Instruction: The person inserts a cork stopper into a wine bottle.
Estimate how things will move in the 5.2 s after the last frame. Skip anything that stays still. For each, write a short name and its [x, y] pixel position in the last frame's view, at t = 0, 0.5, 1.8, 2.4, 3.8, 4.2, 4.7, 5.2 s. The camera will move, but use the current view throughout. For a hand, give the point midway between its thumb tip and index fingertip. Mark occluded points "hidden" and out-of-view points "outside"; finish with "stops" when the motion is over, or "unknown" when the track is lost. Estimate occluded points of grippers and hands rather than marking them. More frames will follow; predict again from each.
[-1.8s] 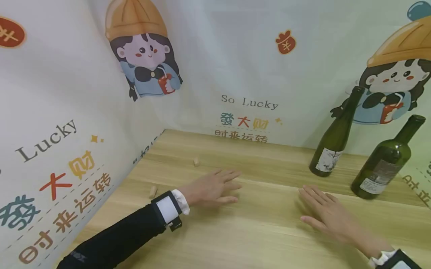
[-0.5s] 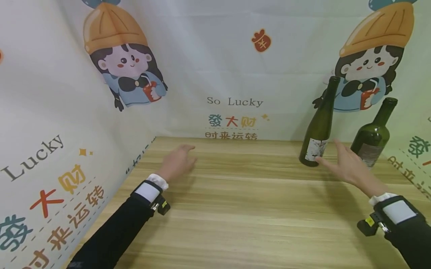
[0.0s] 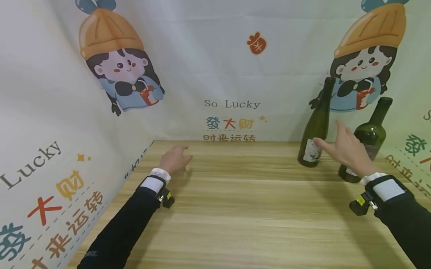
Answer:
slender green wine bottle: [317, 127] [317, 127] [316, 128] [315, 129] [311, 131] [306, 134] [300, 137] [298, 140]
cork stopper: hidden hidden hidden hidden [193, 142] [199, 140] [206, 139] [209, 143]
left hand: [187, 150] [186, 159] [183, 166] [183, 163] [192, 141] [197, 140] [204, 140] [209, 144]
right hand: [313, 129] [311, 119] [307, 113] [307, 117] [303, 121] [297, 125] [291, 128] [288, 131]

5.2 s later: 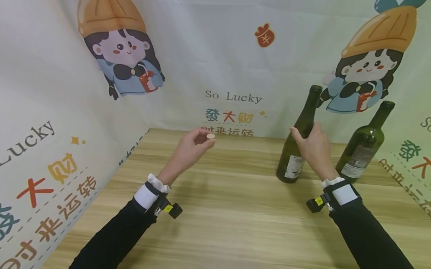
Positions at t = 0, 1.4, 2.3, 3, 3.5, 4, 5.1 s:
slender green wine bottle: [298, 139] [283, 154] [268, 165] [257, 174] stops
cork stopper: [210, 137] [221, 145] [222, 137] [223, 120] [251, 98] [270, 100] [270, 113]
left hand: [209, 138] [221, 145] [222, 137] [221, 122] [249, 102] [267, 102] [265, 115]
right hand: [289, 130] [272, 146] [257, 158] [246, 167] stops

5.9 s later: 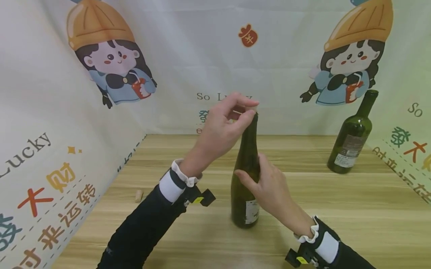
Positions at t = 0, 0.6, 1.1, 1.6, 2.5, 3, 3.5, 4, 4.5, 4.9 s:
left hand: [247, 111] [245, 109] [246, 109] [245, 110] [246, 110] [247, 110] [248, 110] [240, 110] [235, 147] [241, 177]
right hand: [236, 164] [235, 164] [236, 163] [235, 164] [236, 164] [236, 163] [237, 163] [240, 161] [254, 157] [256, 165]

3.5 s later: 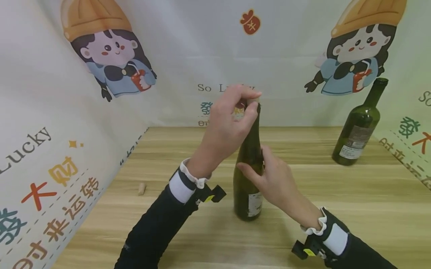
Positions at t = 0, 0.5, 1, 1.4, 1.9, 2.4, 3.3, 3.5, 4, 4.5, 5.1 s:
slender green wine bottle: [249, 164] [249, 163] [249, 164] [249, 164] [248, 164] [240, 157] [210, 139] [206, 137] [190, 128] [177, 124] [167, 123]
cork stopper: [254, 100] [253, 100] [253, 100] [253, 100] [253, 99] [242, 94] [206, 81] [200, 80] [181, 74] [166, 72] [154, 71]
left hand: [249, 102] [241, 103] [237, 141] [243, 171] [244, 174] [237, 168] [210, 150] [204, 147] [191, 138] [177, 133] [167, 132]
right hand: [239, 157] [242, 156] [256, 151] [258, 159] [266, 170] [277, 177] [289, 177] [293, 177] [302, 172] [315, 167] [325, 169]

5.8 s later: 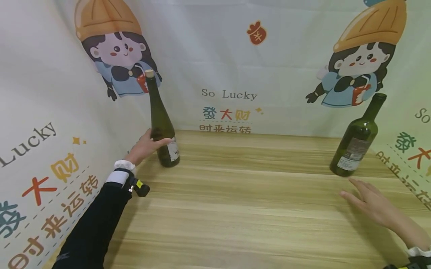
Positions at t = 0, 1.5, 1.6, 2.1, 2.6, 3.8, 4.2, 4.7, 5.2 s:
cork stopper: hidden [140, 191] [140, 191] [140, 191] [147, 187] [175, 160] [189, 157] [204, 141] [220, 125]
left hand: [161, 133] [147, 178] [147, 180] [146, 183] [153, 179] [178, 163] [191, 158] [205, 142] [220, 128]
right hand: [331, 180] [345, 182] [346, 183] [354, 184] [355, 183] [358, 171] [358, 164] [357, 149] [357, 135]

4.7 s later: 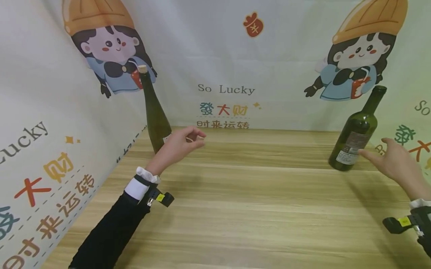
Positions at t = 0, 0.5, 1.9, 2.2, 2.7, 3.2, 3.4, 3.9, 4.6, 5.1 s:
broad-shouldered green wine bottle: [356, 130] [356, 130] [356, 134] [356, 134] [354, 133] [339, 133] [330, 135] [308, 137] [285, 147] [274, 152]
cork stopper: [199, 139] [217, 121] [263, 97] [267, 97] [270, 97] [276, 94] [275, 92] [276, 88] [283, 76] [285, 70]
left hand: [202, 139] [217, 124] [259, 100] [263, 100] [266, 100] [271, 97] [271, 96] [272, 93] [279, 82] [281, 77]
right hand: [356, 144] [356, 130] [352, 109] [349, 111] [343, 117] [329, 118] [321, 119] [297, 122] [274, 133] [262, 139]

